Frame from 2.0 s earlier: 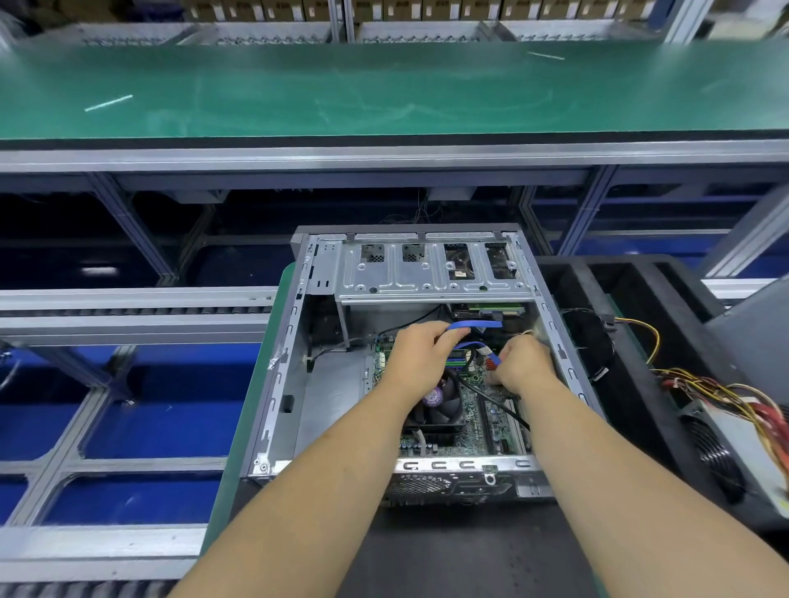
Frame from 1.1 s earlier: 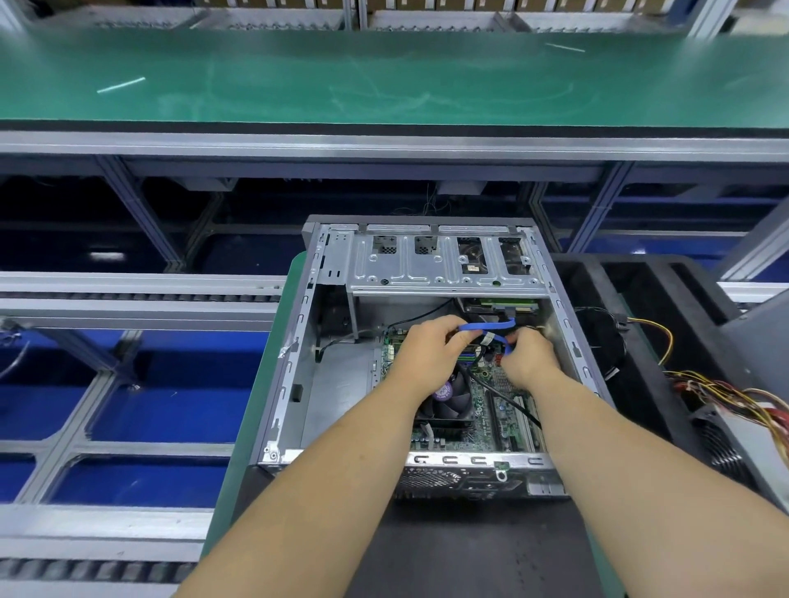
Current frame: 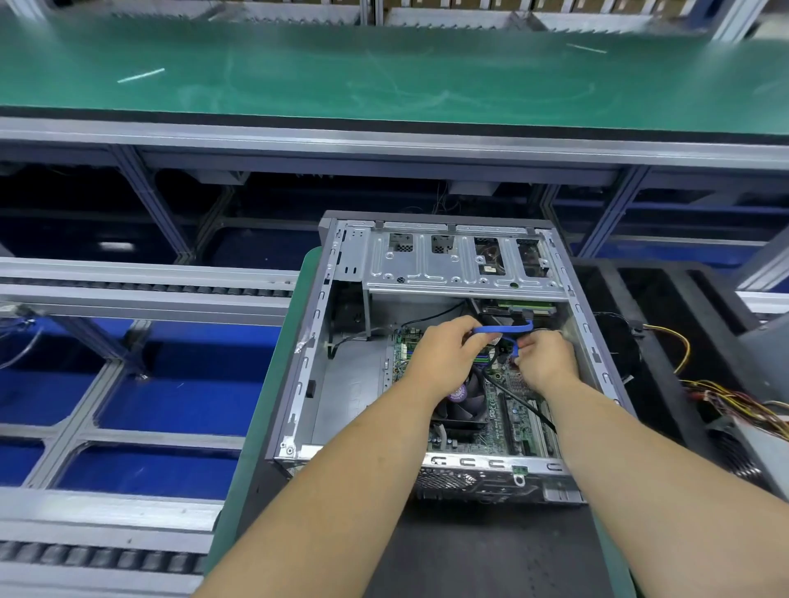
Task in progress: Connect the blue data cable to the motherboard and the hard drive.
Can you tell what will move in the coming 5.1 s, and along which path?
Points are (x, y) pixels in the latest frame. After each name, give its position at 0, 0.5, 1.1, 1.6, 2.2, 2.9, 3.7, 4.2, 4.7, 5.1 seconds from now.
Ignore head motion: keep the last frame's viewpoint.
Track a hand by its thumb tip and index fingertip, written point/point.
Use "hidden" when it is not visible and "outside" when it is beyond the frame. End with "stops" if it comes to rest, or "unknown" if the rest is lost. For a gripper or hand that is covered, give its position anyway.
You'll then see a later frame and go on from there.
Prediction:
left hand: (490, 331)/(483, 343) (488, 331)/(482, 342) (492, 330)/(491, 329) (490, 326)/(494, 317) (490, 333)/(492, 320) (486, 330)/(482, 317) (494, 364)/(503, 369) (491, 360)/(502, 365) (513, 355)/(510, 359) (515, 356)/(508, 365)
right hand: (526, 360)/(518, 352) (522, 361)/(518, 351) (516, 369)/(516, 360) (520, 366)/(509, 364) (516, 372)/(515, 370) (511, 366)/(508, 362) (522, 368)/(514, 355) (538, 342)/(537, 345) (593, 310)/(574, 302) (592, 309)/(577, 302)

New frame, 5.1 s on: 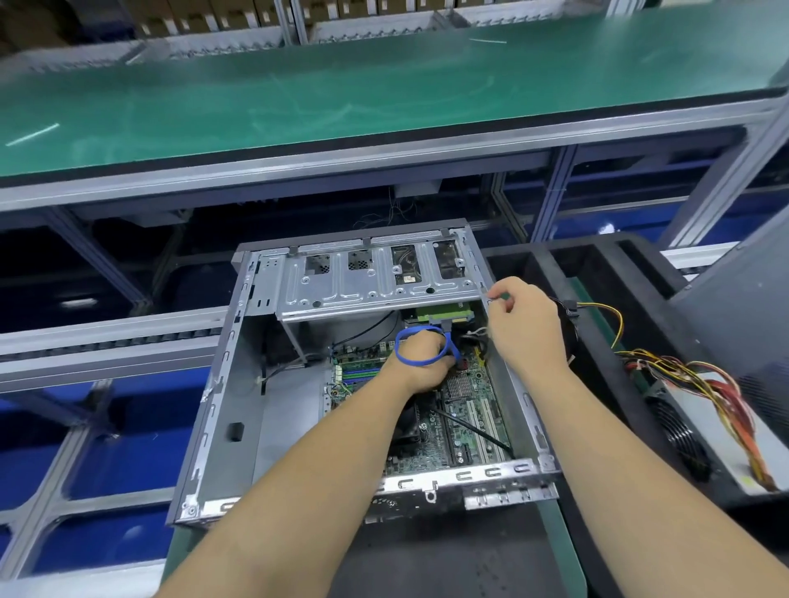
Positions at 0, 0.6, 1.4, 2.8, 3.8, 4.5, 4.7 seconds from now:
left hand: (449, 358)/(441, 369) (444, 361)/(442, 370) (431, 358)/(436, 364) (434, 364)/(436, 371) (438, 356)/(442, 369) (438, 365)/(439, 367) (437, 364)/(439, 366)

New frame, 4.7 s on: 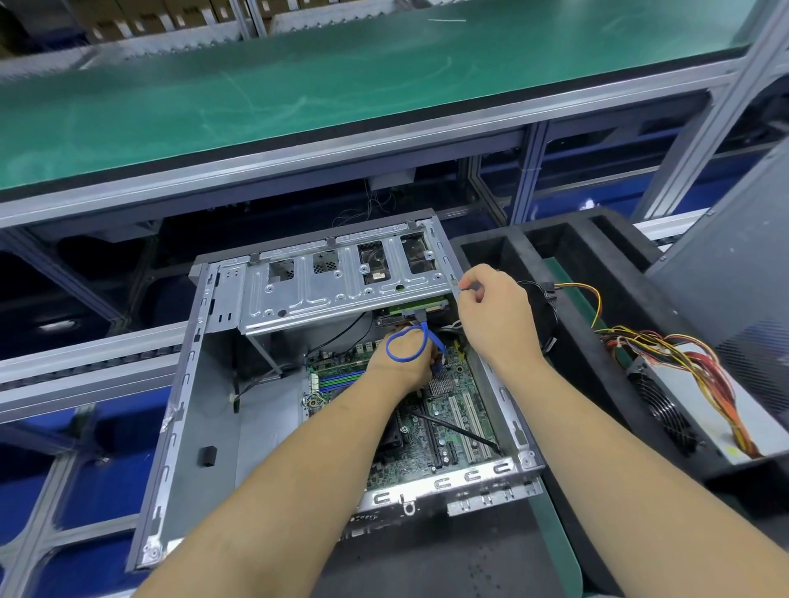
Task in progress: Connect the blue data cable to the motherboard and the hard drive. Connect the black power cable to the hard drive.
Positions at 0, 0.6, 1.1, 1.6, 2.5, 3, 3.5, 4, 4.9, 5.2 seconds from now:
blue SATA data cable: (409, 344) (407, 350) (393, 339) (404, 344) (398, 351) stops
black SATA power cable: (551, 316) (551, 316) (551, 316) (551, 316) (529, 291) (532, 292) (543, 287) (409, 317) (356, 308) (355, 319)
left hand: (416, 361)/(419, 362) (404, 376)/(405, 357) (404, 365)/(399, 348) (382, 324)/(395, 346) (484, 272)/(475, 288) (504, 275)/(511, 268) (501, 273)/(502, 252) (362, 232)/(382, 241) (339, 356)/(355, 353) (364, 319)/(366, 349)
right hand: (473, 290)/(461, 288) (469, 291)/(466, 290) (411, 333)/(425, 327) (418, 312)/(405, 327) (531, 322)/(522, 314) (490, 306)/(498, 314) (537, 291)/(524, 286) (458, 327)/(424, 310) (414, 327)/(436, 296) (365, 370)/(337, 370)

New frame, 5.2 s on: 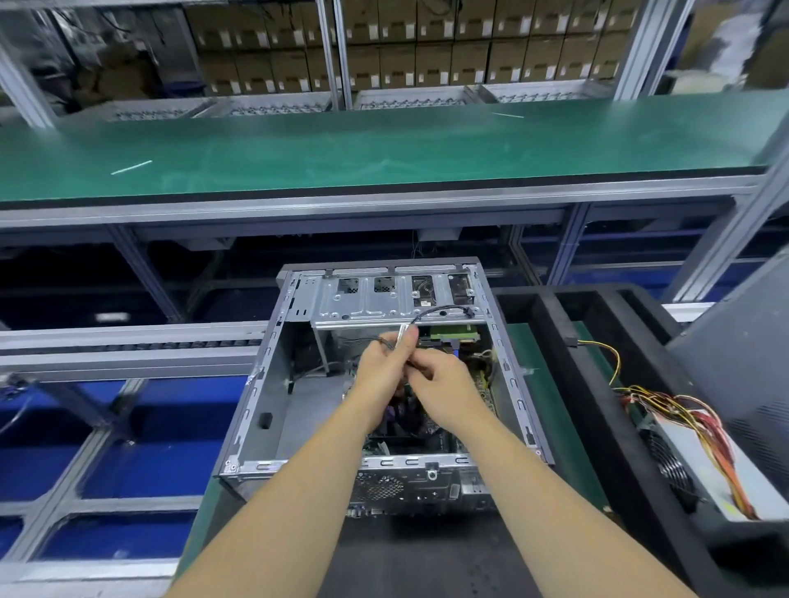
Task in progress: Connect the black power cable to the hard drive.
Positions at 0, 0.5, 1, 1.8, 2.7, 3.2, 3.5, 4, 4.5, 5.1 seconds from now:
black SATA power cable: (411, 324) (416, 345) (387, 319) (384, 445) (407, 434) stops
left hand: (414, 329)/(410, 355) (412, 345)/(418, 366) (393, 332)/(399, 313) (322, 308)/(337, 322) (377, 332)/(384, 345) (382, 335)/(376, 350) (387, 337)/(386, 353) (412, 346)/(418, 359) stops
right hand: (408, 369)/(387, 365) (452, 309)/(444, 321) (412, 303)/(396, 300) (463, 317)/(435, 329) (455, 363)/(448, 372) (469, 370)/(453, 370) (463, 356)/(460, 364) (470, 354)/(465, 353) (466, 356)/(461, 356) (469, 356)/(459, 370)

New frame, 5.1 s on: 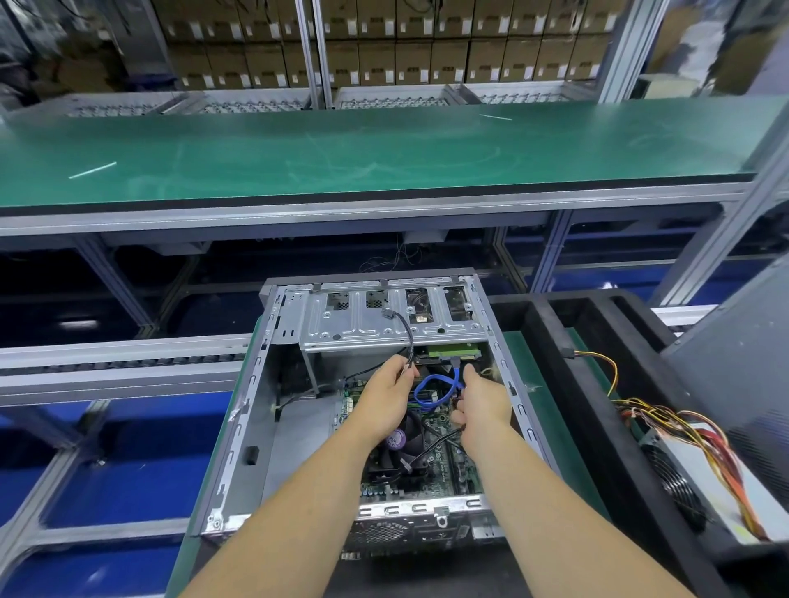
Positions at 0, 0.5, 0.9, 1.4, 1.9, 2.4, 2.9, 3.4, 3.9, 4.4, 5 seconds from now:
left hand: (410, 368)/(415, 382) (409, 369)/(414, 382) (411, 369)/(416, 383) (408, 369)/(422, 369) (408, 368)/(423, 362) stops
right hand: (469, 374)/(460, 390) (471, 370)/(454, 378) (468, 365)/(451, 374) (467, 365)/(450, 375) (466, 358)/(451, 368) (468, 360)/(455, 367) (469, 361)/(457, 365) (469, 360)/(457, 365) (473, 359)/(454, 372) (475, 355)/(463, 371) (474, 354)/(462, 369)

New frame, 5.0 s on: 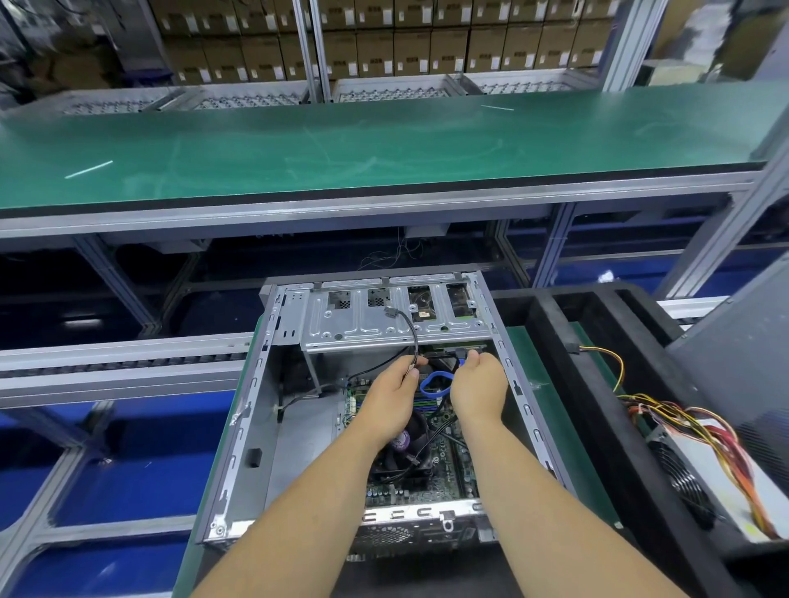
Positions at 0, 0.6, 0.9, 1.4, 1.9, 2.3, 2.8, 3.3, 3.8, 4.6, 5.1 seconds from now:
black SATA power cable: (411, 460) (410, 459) (400, 463) (387, 469) (363, 473) (358, 482) (357, 487) (351, 488) stops
left hand: (412, 369)/(426, 361) (410, 370)/(428, 371) (402, 366)/(420, 373) (401, 397)/(417, 397) (356, 367)/(362, 385) (370, 385)/(387, 385) (352, 370)/(360, 365) (347, 375)/(353, 366) (349, 380)/(352, 370) (344, 386)/(350, 370) (345, 386)/(350, 368)
right hand: (478, 352)/(466, 367) (477, 348)/(466, 367) (443, 366)/(458, 390) (439, 359)/(420, 323) (373, 378)/(370, 377) (391, 399)/(404, 407) (408, 392)/(404, 390) (405, 382)/(410, 384) (406, 381)/(412, 381) (406, 371)/(405, 364) (401, 371)/(405, 363)

